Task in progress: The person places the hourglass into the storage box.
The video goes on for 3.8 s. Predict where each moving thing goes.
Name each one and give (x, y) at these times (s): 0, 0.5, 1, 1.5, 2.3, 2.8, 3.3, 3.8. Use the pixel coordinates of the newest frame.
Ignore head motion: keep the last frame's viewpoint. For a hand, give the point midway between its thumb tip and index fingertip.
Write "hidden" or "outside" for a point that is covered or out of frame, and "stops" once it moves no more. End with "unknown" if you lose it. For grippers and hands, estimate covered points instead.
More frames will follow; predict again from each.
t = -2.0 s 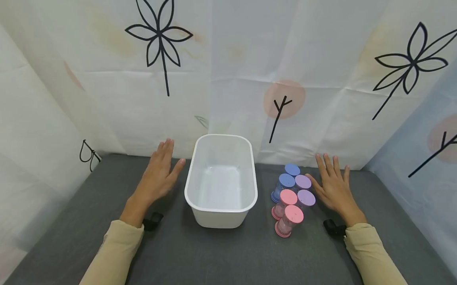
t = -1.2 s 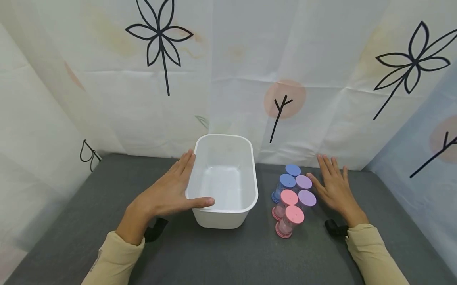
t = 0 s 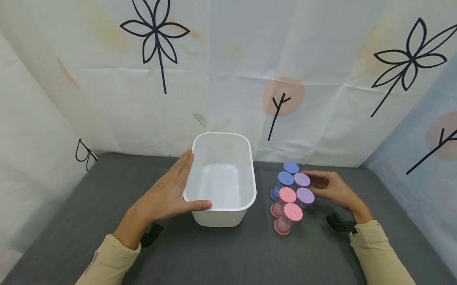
purple hourglass: (298, 184) (298, 184) (298, 184) (298, 183) (309, 176) (320, 157) (266, 124) (210, 143)
right hand: (303, 183) (301, 183) (301, 184) (301, 183) (313, 172) (323, 150) (265, 113) (204, 133)

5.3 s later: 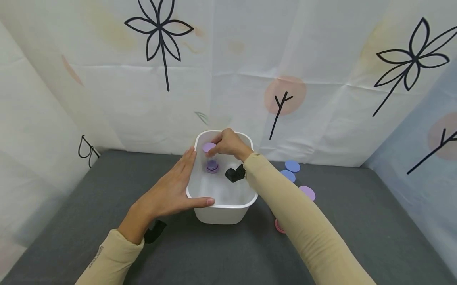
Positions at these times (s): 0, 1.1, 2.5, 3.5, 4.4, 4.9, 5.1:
purple hourglass: (306, 195) (306, 195) (306, 195) (304, 197) (316, 176) (274, 147) (251, 141)
right hand: (207, 151) (208, 142) (308, 190) (307, 194) (323, 169) (277, 138) (251, 132)

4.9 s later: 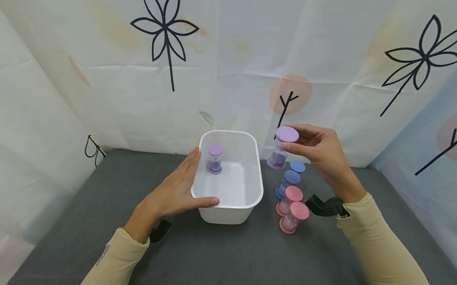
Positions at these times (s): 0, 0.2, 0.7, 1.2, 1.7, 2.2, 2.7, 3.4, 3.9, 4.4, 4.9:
purple hourglass: (281, 147) (258, 142) (220, 147) (219, 157) (221, 169) (220, 174) (214, 172) stops
right hand: (283, 139) (256, 133) (212, 137) (212, 145) (212, 159) (214, 166) (211, 166) (211, 164) (212, 153) (239, 141) (287, 147)

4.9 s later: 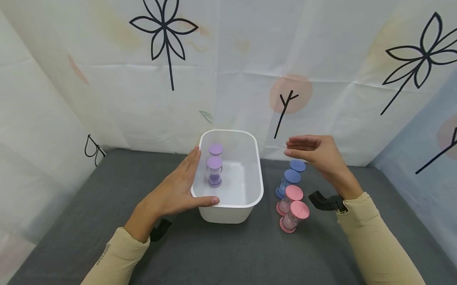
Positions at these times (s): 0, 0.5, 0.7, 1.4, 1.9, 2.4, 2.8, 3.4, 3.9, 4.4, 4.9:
blue hourglass: (296, 168) (296, 168) (296, 168) (295, 167) (295, 166) (300, 168) (313, 162) (309, 162) (249, 166) (218, 179) (215, 184)
right hand: (287, 146) (306, 162) (306, 164) (297, 166) (297, 166) (302, 164) (318, 155) (316, 153) (249, 158) (211, 171) (209, 178)

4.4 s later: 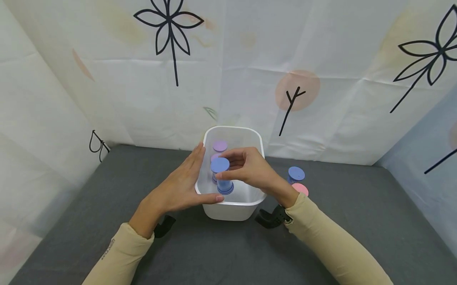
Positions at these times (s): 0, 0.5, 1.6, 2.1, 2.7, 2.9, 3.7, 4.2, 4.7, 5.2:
right hand: (215, 169) (213, 176) (213, 177) (214, 177) (216, 177) (216, 176) (215, 175) (225, 166) (282, 167) (314, 179)

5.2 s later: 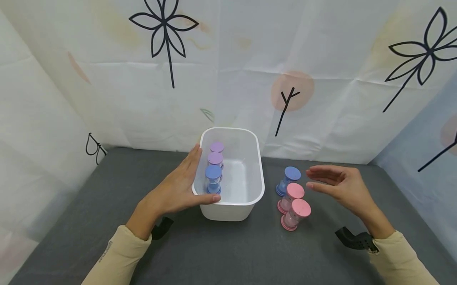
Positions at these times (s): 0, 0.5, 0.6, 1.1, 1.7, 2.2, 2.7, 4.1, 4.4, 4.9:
blue hourglass: (287, 181) (287, 181) (287, 181) (283, 180) (285, 179) (308, 163) (307, 154) (214, 186) (214, 188) (211, 191)
right hand: (309, 178) (299, 175) (297, 175) (286, 175) (289, 174) (313, 157) (315, 147) (205, 184) (205, 186) (209, 190)

